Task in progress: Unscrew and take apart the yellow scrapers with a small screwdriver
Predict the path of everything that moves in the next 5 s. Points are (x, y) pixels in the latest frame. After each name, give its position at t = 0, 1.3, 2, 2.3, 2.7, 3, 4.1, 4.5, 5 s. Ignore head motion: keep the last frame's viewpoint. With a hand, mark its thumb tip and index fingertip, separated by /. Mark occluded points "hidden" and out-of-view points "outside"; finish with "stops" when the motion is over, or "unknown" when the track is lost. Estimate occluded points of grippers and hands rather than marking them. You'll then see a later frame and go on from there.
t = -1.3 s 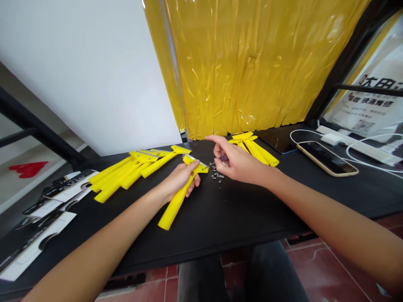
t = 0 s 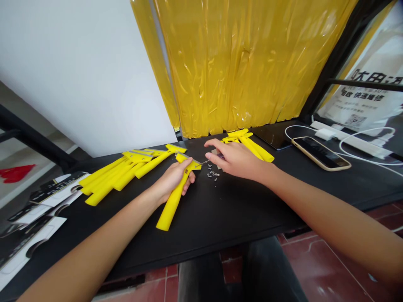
yellow scraper: (178, 192) (176, 192) (181, 195) (183, 196) (183, 196) (181, 193) (172, 181) stops
small screwdriver: (215, 158) (213, 159) (220, 155) (220, 156) (219, 156) (216, 155) (210, 151) (211, 151) (210, 154)
metal scraper blade: (190, 159) (190, 159) (197, 161) (197, 160) (196, 160) (192, 158) (179, 144) (183, 146) (182, 146)
left hand: (193, 156)/(194, 179) (195, 158)/(194, 181) (203, 163)/(200, 185) (204, 165)/(201, 185) (202, 165)/(201, 181) (199, 162)/(198, 178) (186, 152)/(188, 161) stops
right hand: (210, 155)/(205, 147) (210, 156)/(203, 152) (215, 151)/(206, 146) (217, 154)/(205, 146) (211, 154)/(207, 150) (211, 154)/(205, 147) (207, 152)/(215, 155) (207, 154)/(213, 156) (205, 158)/(211, 157)

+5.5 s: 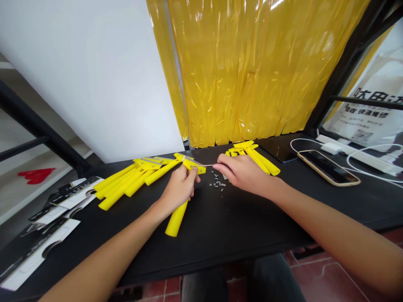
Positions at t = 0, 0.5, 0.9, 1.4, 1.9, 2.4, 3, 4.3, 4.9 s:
yellow scraper: (182, 201) (188, 202) (186, 201) (188, 202) (188, 201) (189, 199) (190, 202) stops
small screwdriver: (217, 165) (220, 170) (220, 170) (221, 169) (220, 167) (220, 165) (221, 167) stops
metal scraper blade: (195, 162) (205, 170) (206, 171) (208, 172) (207, 171) (207, 170) (208, 171) (216, 177) (213, 176)
left hand: (199, 168)/(198, 180) (207, 175)/(207, 189) (206, 173)/(208, 190) (208, 174)/(208, 191) (208, 174)/(208, 190) (210, 174)/(208, 183) (210, 181)/(206, 173) (214, 180)/(213, 180) (212, 179)/(211, 181)
right hand: (215, 167)/(221, 171) (218, 173)/(224, 174) (226, 170)/(224, 175) (218, 171)/(209, 169) (219, 166)/(207, 157) (219, 166)/(206, 155) (220, 168)/(210, 153) (222, 169)/(212, 156) (217, 170)/(211, 162)

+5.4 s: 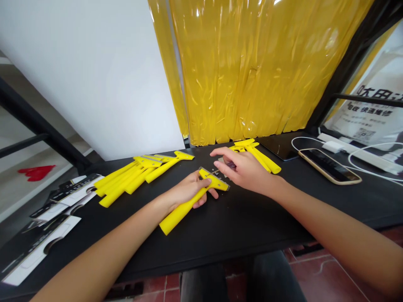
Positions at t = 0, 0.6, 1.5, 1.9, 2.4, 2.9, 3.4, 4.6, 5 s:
yellow scraper: (191, 200) (193, 200) (176, 181) (188, 176) (191, 184) stops
small screwdriver: (224, 167) (225, 164) (220, 160) (227, 153) (217, 163) (218, 170) (221, 171) stops
metal scraper blade: (214, 175) (216, 176) (197, 152) (208, 164) (218, 173) (219, 175) (221, 175) (218, 170) (218, 170)
left hand: (216, 180)/(213, 182) (215, 180)/(212, 181) (196, 162)/(189, 163) (200, 174)/(201, 172) (207, 182)/(206, 179) (207, 185)/(209, 172) (208, 185)/(211, 174) (209, 181)/(212, 173) (208, 180)/(212, 172)
right hand: (217, 166)/(211, 156) (220, 165)/(212, 151) (220, 163)/(221, 166) (227, 157)/(228, 160) (215, 191)/(207, 155) (218, 195)/(206, 160) (218, 194)/(207, 159) (216, 189)/(209, 151) (217, 190)/(209, 151)

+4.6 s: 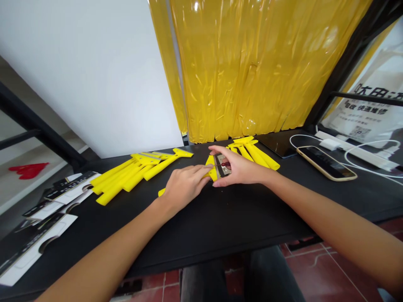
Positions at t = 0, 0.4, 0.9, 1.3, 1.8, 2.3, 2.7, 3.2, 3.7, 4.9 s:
yellow scraper: (189, 180) (189, 181) (188, 180) (186, 179) (191, 181) (188, 178) (185, 168) (203, 173) (255, 148) (263, 154)
small screwdriver: (220, 164) (221, 165) (226, 162) (235, 159) (229, 172) (238, 153) (229, 157) (210, 183) (250, 148) (223, 146)
yellow scraper: (164, 164) (164, 164) (164, 164) (164, 164) (164, 164) (164, 164) (164, 164) (164, 164) (162, 165) (180, 177)
metal scraper blade: (218, 166) (218, 166) (219, 164) (226, 158) (226, 160) stops
small yellow clamp plate: (213, 169) (213, 169) (213, 168) (211, 166) (217, 171) (231, 151) (232, 152) (233, 155) (233, 155) hidden
left hand: (208, 178)/(212, 170) (208, 177)/(212, 169) (202, 175)/(209, 166) (199, 173)/(207, 164) (207, 179)/(216, 165) (204, 175)/(208, 164) (192, 151)/(194, 150) (196, 153)/(203, 152) (177, 163)/(174, 155) (187, 152)/(191, 161)
right hand: (216, 186)/(208, 148) (216, 187)/(209, 148) (221, 179)/(213, 146) (229, 170)/(224, 142) (224, 166)/(212, 168) (237, 150)/(237, 149) (221, 153)/(224, 163) (202, 185)/(213, 185) (244, 148)/(252, 150) (224, 149)/(220, 148)

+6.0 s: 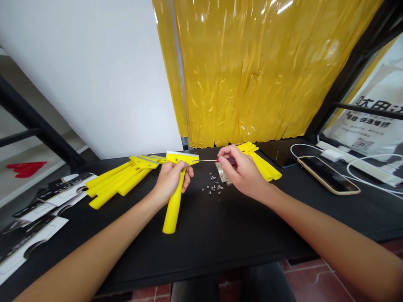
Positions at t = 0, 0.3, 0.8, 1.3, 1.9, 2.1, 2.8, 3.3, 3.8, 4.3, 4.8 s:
small screwdriver: (219, 160) (218, 160) (217, 168) (222, 166) (221, 168) (221, 167) (221, 168) (222, 165) (222, 167) (225, 167) (227, 168)
yellow scraper: (177, 190) (178, 191) (176, 198) (183, 200) (183, 199) (183, 199) (183, 200) (185, 197) (182, 196) (185, 203) (184, 206)
left hand: (190, 164)/(192, 175) (191, 166)/(193, 178) (192, 173)/(193, 184) (199, 174)/(200, 187) (200, 170)/(199, 188) (199, 169)/(199, 188) (198, 168)/(197, 188) (199, 166)/(197, 187) (198, 166)/(194, 187) (201, 170)/(197, 193) (204, 170)/(199, 196)
right hand: (220, 160)/(220, 160) (220, 160)/(220, 160) (216, 167)/(223, 174) (221, 163)/(214, 155) (219, 166)/(212, 158) (219, 167)/(210, 155) (219, 164)/(211, 157) (220, 164)/(212, 155) (218, 167)/(210, 158) (222, 161)/(214, 156) (222, 166)/(213, 160)

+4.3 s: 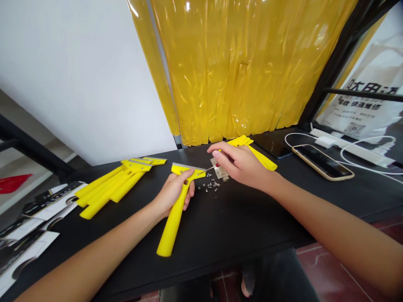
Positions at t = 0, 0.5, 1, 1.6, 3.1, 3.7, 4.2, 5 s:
small screwdriver: (219, 164) (220, 165) (220, 169) (220, 168) (220, 172) (220, 174) (219, 170) (220, 167)
left hand: (194, 169)/(192, 194) (198, 170)/(195, 196) (200, 171)/(196, 197) (201, 171)/(197, 198) (200, 171)/(197, 197) (200, 170)/(197, 196) (200, 171)/(197, 198) (200, 176)/(198, 195)
right hand: (214, 159)/(207, 154) (214, 164)/(206, 159) (214, 167)/(204, 158) (212, 164)/(206, 154) (213, 171)/(202, 162) (214, 175)/(198, 159) (213, 174)/(199, 162) (213, 166)/(203, 153)

